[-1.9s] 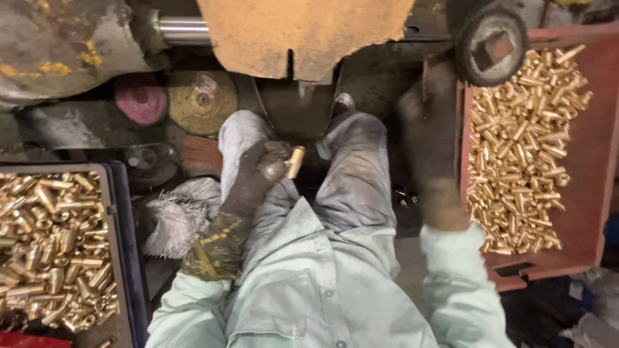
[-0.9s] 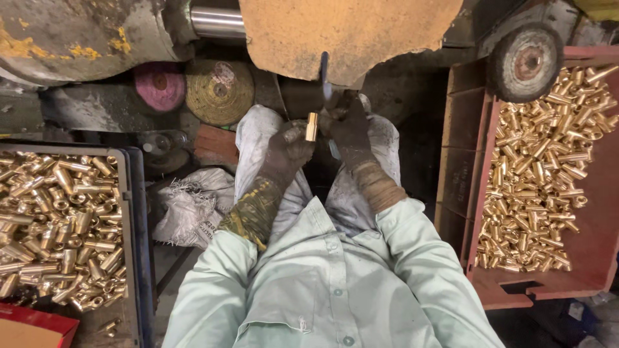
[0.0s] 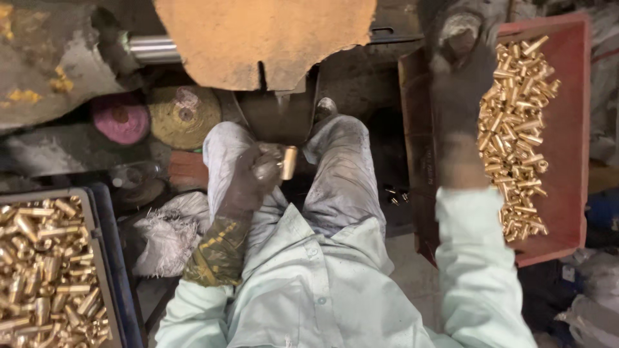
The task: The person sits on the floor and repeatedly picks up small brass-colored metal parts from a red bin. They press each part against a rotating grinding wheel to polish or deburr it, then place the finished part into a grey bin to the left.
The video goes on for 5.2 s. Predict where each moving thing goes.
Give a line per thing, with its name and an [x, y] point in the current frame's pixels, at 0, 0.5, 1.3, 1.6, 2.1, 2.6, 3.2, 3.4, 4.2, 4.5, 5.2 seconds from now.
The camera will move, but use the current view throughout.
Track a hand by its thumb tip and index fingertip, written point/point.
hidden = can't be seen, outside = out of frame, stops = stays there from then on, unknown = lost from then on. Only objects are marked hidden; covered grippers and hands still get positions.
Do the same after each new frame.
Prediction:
brass tee fitting: [289, 162] [289, 149] [295, 121] [297, 130] [291, 122] [288, 121] [287, 120] [287, 144] [302, 127] stops
reddish-brown polishing compound block: [458, 42] [462, 54] stops
left hand: [279, 162]/[280, 151] [275, 124]/[275, 117] [282, 111]/[280, 100] [285, 125]/[289, 126] [281, 118]/[282, 117] [278, 111]/[282, 109] [277, 108]/[281, 110] [279, 123]/[285, 125] [290, 118]/[300, 126] [295, 120]/[303, 127] [304, 127]/[301, 125]
right hand: [441, 64]/[461, 48] [305, 148]/[296, 142] [309, 130]/[311, 127] [317, 152]/[318, 150] [308, 134]/[307, 135] [298, 118]/[298, 120] [292, 126]/[290, 119] [297, 149]/[293, 137] [309, 131]/[305, 130] [321, 140]/[314, 133] [310, 132]/[308, 122]

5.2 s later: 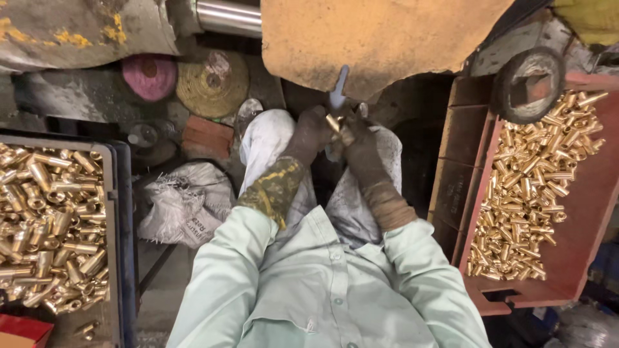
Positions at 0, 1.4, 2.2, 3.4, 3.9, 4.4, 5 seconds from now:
brass tee fitting: [334, 122] [344, 171] [331, 118] [327, 122] [323, 136] [318, 152] [334, 144]
left hand: [336, 123]/[333, 120] [321, 170]/[315, 157] [320, 104]/[321, 109] [320, 110]/[322, 112] [313, 99]/[314, 99] [315, 132]/[317, 128] [322, 142]/[316, 129]
right hand: [345, 130]/[343, 119] [334, 193]/[341, 148] [324, 124]/[325, 121] [316, 127]/[320, 128] [318, 128]/[319, 137] [327, 140]/[320, 147] [332, 155]/[344, 119]

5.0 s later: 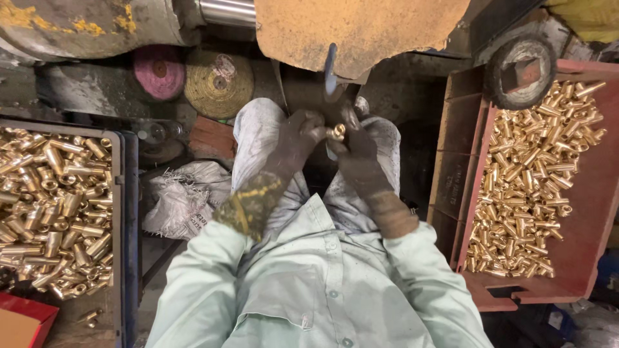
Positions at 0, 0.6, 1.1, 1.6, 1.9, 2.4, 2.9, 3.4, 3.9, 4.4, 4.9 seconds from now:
brass tee fitting: [336, 132] [333, 116] [332, 113] [334, 110] [334, 109] [333, 109] [324, 108] [326, 110] [320, 100] [336, 132] [332, 108]
left hand: [324, 131]/[318, 119] [323, 103]/[324, 105] [321, 108]/[325, 112] [321, 97]/[324, 101] [323, 95]/[324, 98] [322, 94]/[326, 96] [314, 99]/[318, 102] [317, 113]/[314, 106] [319, 104]/[316, 104] [324, 131]/[319, 118] [321, 96]/[321, 93]
right hand: [334, 143]/[345, 108] [330, 121]/[333, 114] [334, 124]/[335, 126] [331, 114]/[339, 104] [331, 112]/[336, 104] [329, 116]/[333, 105] [322, 131]/[334, 107] [322, 124]/[316, 126] [323, 115]/[319, 116] [329, 142]/[339, 115] [328, 114]/[334, 105]

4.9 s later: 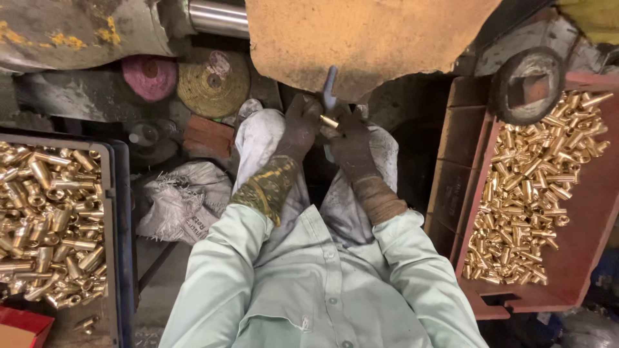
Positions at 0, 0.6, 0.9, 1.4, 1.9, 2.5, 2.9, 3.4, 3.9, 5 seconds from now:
brass tee fitting: [329, 121] [330, 137] [319, 189] [287, 209] [196, 212] hidden hidden hidden hidden hidden
reddish-brown polishing compound block: [530, 90] [530, 90] [530, 90] [530, 90] hidden hidden hidden [541, 83] [411, 142] [328, 126]
left hand: [317, 108]/[317, 105] [315, 121]/[318, 119] [302, 194]/[279, 169] [277, 225]/[268, 204] [191, 220]/[171, 213] [58, 244]/[55, 242] [85, 221]/[56, 222] [187, 182]/[170, 173] [340, 161]/[339, 140] [322, 126]/[320, 128]
right hand: [325, 129]/[331, 118] [329, 150]/[331, 128] [319, 212]/[331, 161] [293, 224]/[296, 167] [259, 207]/[254, 164] [260, 202]/[254, 176] [308, 203]/[306, 173] [516, 94]/[586, 66] [400, 155]/[423, 124] [327, 124]/[330, 114]

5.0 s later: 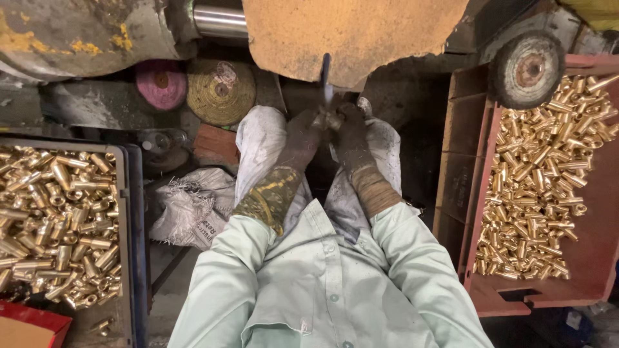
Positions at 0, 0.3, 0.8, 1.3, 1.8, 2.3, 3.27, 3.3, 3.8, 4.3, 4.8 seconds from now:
brass tee fitting: hidden hidden hidden hidden hidden [400, 174] [334, 139] [334, 135] [334, 115] [336, 135] [332, 124]
reddish-brown polishing compound block: [330, 118] [389, 113] [535, 71] stops
left hand: [323, 117]/[323, 120] [325, 144]/[323, 129] [294, 153]/[300, 152] [299, 155]/[306, 150] [299, 156]/[305, 150] [380, 188]/[381, 162] [320, 134]/[323, 132] [321, 129]/[323, 126] [321, 114]/[319, 111] [322, 126]/[325, 116] [331, 116]/[328, 96]
right hand: [329, 116]/[332, 106] [419, 100]/[410, 94] [549, 85]/[611, 64] [483, 179]/[509, 151] [504, 179]/[530, 166] [446, 167]/[424, 152] [333, 148]/[336, 126] [334, 144]/[337, 124] [335, 120]/[337, 103] [345, 138]/[346, 138] [339, 130]/[341, 131]

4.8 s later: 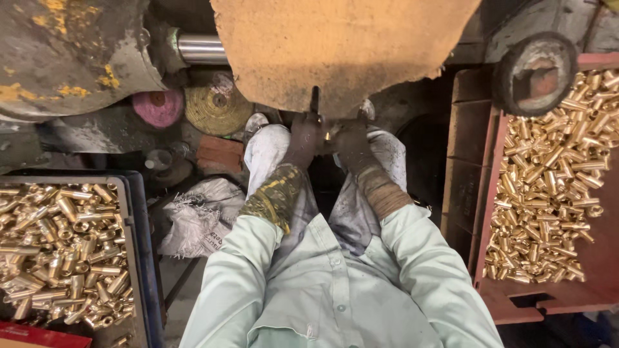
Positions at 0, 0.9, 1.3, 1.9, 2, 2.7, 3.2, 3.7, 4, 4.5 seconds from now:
brass tee fitting: [327, 135] [328, 137] [333, 145] [337, 130] [336, 131] [332, 130] [329, 130] [325, 132] [326, 143] [326, 164]
left hand: [326, 126]/[322, 107] [315, 122]/[318, 122] [325, 147]/[319, 111] [322, 119]/[324, 120] [318, 122]/[322, 123] [329, 142]/[322, 106] [313, 123]/[317, 126] [313, 118]/[317, 119] [328, 124]/[329, 121] [318, 161]/[318, 160]
right hand: [335, 140]/[336, 141] [333, 131]/[334, 130] [351, 160]/[350, 157] [334, 138]/[330, 130] [331, 140]/[329, 128] [340, 154]/[348, 146] [328, 140]/[327, 119] [325, 145]/[328, 131] [344, 149]/[347, 146] [334, 160]/[332, 160]

